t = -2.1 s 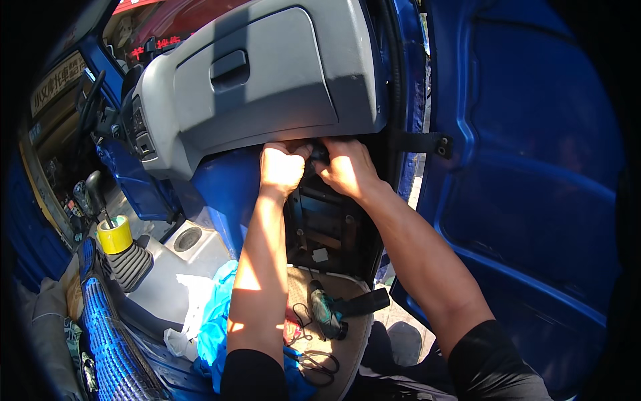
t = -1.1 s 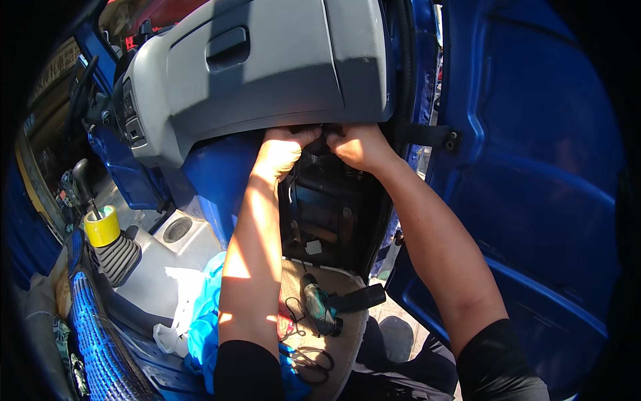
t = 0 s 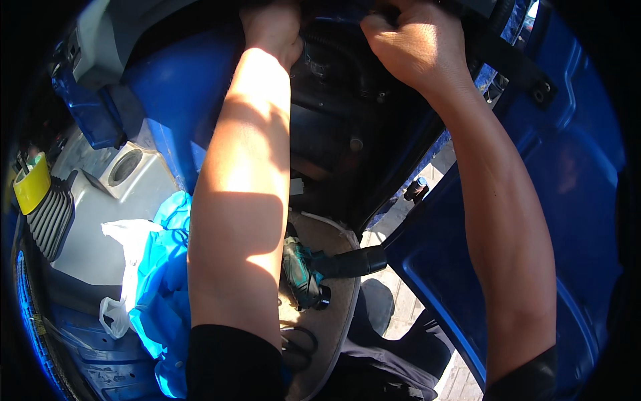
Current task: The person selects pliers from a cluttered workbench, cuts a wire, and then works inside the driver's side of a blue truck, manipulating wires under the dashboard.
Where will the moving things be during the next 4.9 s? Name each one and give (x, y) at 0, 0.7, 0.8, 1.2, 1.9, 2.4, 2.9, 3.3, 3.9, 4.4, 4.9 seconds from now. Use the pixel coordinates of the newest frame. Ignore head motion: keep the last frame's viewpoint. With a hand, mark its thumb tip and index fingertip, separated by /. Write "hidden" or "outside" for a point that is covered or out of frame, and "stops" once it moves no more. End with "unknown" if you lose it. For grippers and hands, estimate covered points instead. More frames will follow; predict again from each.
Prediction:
black wiring bundle with connectors: hidden hidden hidden (268, 37) (362, 45) (360, 39) (356, 39) (358, 39) stops
left hand: outside (300, 20)/(276, 12) (298, 28)/(279, 23) (264, 46)/(249, 42) (347, 25)/(347, 23) (364, 17)/(359, 14) (355, 15)/(355, 18) (358, 16)/(356, 17) (352, 18)/(350, 17) (350, 23)/(343, 16) (360, 11)/(347, 9)
right hand: (379, 16)/(386, 15) (385, 22)/(381, 24) (382, 22)/(379, 26) (377, 19)/(377, 29) (377, 24)/(372, 26) (372, 30)/(365, 30) (363, 37)/(359, 36) (370, 32)/(366, 31) (372, 27)/(371, 27) stops

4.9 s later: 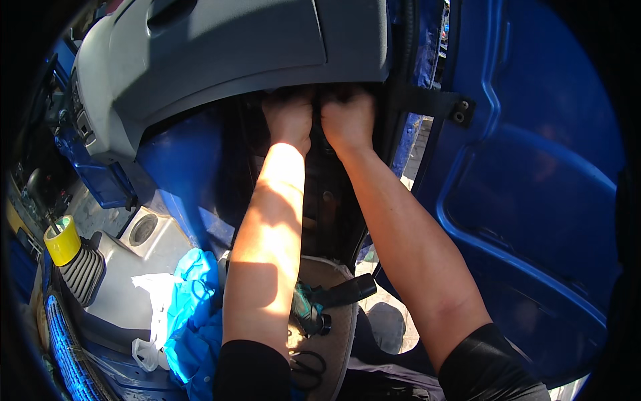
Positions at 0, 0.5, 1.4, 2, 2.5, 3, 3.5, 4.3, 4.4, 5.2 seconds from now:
black wiring bundle with connectors: (317, 102) (319, 102) (314, 102) (313, 103) (311, 107) (312, 109) (310, 111) (301, 102) (300, 102) (311, 95)
left hand: (311, 81)/(302, 78) (312, 86)/(303, 83) (312, 92)/(306, 88) (311, 91)/(308, 87) (300, 90)/(301, 90) (299, 89)/(298, 92) (297, 87)/(297, 88) (302, 89)/(299, 84) (302, 89)/(300, 83) (315, 93)/(312, 90)
right hand: (327, 93)/(327, 90) (330, 94)/(332, 92) (322, 104)/(321, 101) (322, 109)/(316, 107) (318, 105)/(313, 100) (315, 102)/(309, 102) (313, 103)/(307, 101) (312, 97)/(312, 84) (312, 93)/(313, 81) (318, 93)/(323, 79)

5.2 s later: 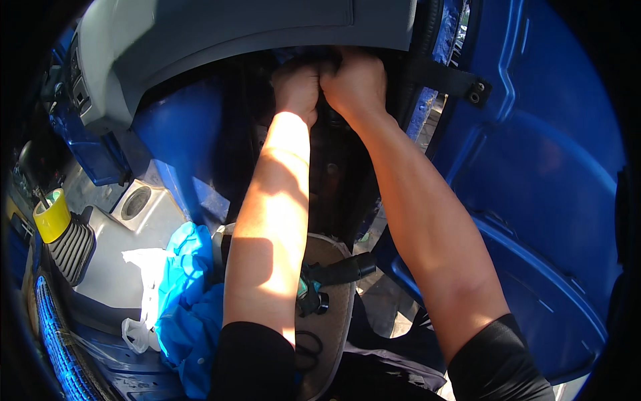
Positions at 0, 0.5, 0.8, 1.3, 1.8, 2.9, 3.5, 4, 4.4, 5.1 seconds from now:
black wiring bundle with connectors: (320, 66) (330, 72) (327, 71) (327, 67) (321, 70) (325, 71) (325, 74) (330, 73) (330, 73) (335, 81)
left hand: (325, 64)/(321, 62) (324, 63)/(321, 60) (324, 65)/(320, 60) (325, 62)/(323, 60) (321, 60)/(320, 59) (318, 51)/(302, 52) (312, 59)/(310, 55) (319, 56)/(325, 60) (321, 60)/(323, 61) (333, 63)/(322, 65)
right hand: (329, 64)/(335, 51) (342, 66)/(346, 58) (338, 67)/(343, 63) (334, 66)/(340, 67) (336, 68)/(340, 72) (332, 73)/(332, 62) (345, 68)/(343, 61) (342, 71)/(338, 67) (337, 79)/(333, 80) (333, 88)/(328, 87)

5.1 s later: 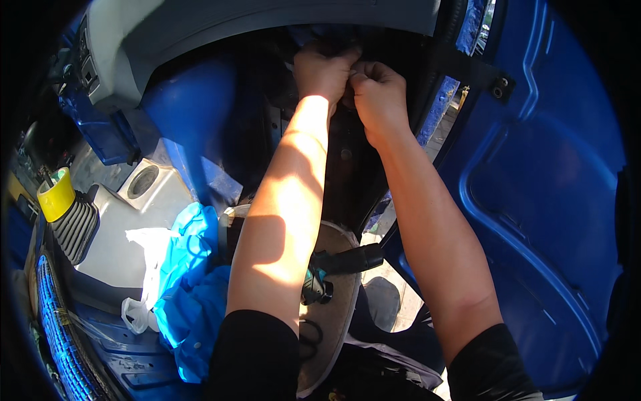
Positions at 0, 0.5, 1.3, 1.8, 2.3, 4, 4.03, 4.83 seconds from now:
black wiring bundle with connectors: (353, 66) (342, 68) (317, 55) (312, 50) (322, 49) (312, 47) (312, 47) (316, 41)
left hand: (351, 47)/(340, 49) (335, 66)/(335, 62) (301, 48)/(296, 39) (293, 35)/(290, 36) (308, 36)/(305, 33) (322, 41)/(300, 24) (324, 45)/(303, 25) (320, 43)/(316, 28)
right hand: (351, 72)/(345, 72) (350, 70)/(345, 70) (326, 46)/(325, 40) (325, 39)/(329, 33) (324, 35)/(324, 32) (324, 25)/(330, 19) (323, 26)/(329, 21) (324, 24)/(330, 30)

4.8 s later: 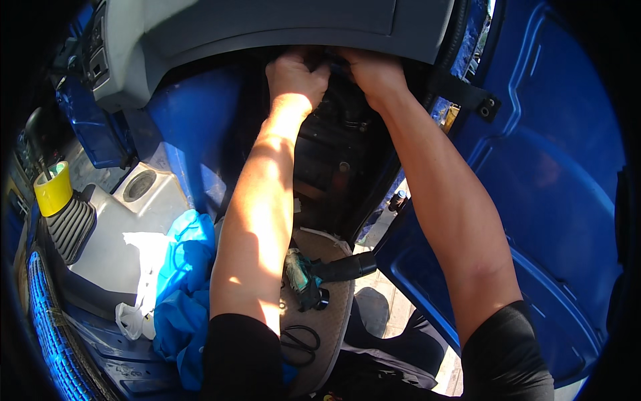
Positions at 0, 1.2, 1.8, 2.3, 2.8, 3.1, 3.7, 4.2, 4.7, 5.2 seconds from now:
black wiring bundle with connectors: (322, 58) (332, 60) (338, 59) (339, 61) (339, 67) (333, 64) (324, 63) (316, 64) (321, 71) (343, 66)
left hand: (326, 61)/(323, 46) (332, 65)/(328, 52) (335, 59)/(325, 43) (333, 58)/(325, 43) (334, 61)/(326, 47) (324, 64)/(318, 48) (295, 54)/(299, 48) (290, 55)/(292, 48) (318, 60)/(318, 56) (332, 54)/(333, 48)
right hand: (332, 43)/(336, 48) (326, 41)/(331, 44) (336, 41)/(345, 36) (347, 54)/(348, 53) (344, 57)/(345, 53) (344, 54)/(344, 57) (343, 63)/(342, 59) (335, 62)/(330, 42) (325, 66)/(323, 41) (356, 55)/(351, 50)

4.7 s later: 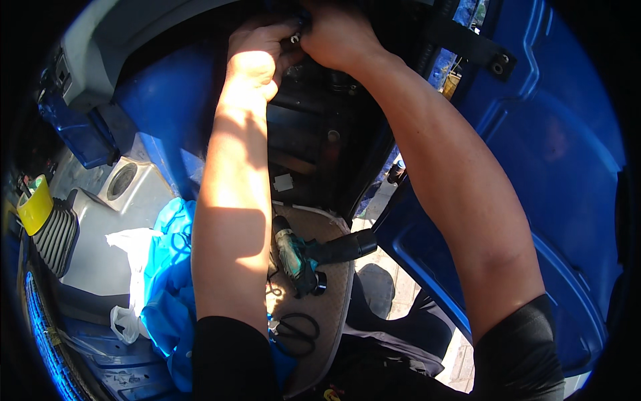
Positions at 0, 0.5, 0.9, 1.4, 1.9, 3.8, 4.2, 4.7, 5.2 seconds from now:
black wiring bundle with connectors: (298, 32) (324, 24) (321, 29) (326, 30) (328, 28) (336, 29) stops
left hand: (293, 20)/(294, 16) (310, 11)/(311, 6) (313, 16)/(313, 11) (310, 13)/(318, 10) (320, 11)/(323, 9) (331, 18)/(330, 6) (332, 16)/(330, 6) (331, 15)/(327, 6) (327, 19)/(324, 8)
right hand: (302, 25)/outside (337, 11)/(331, 7) (338, 22)/(336, 15) (335, 19)/(334, 15) (337, 16)/(333, 8) (341, 7)/(340, 9) (343, 13)/(337, 13) (342, 17)/(340, 21) (344, 19)/(341, 21)

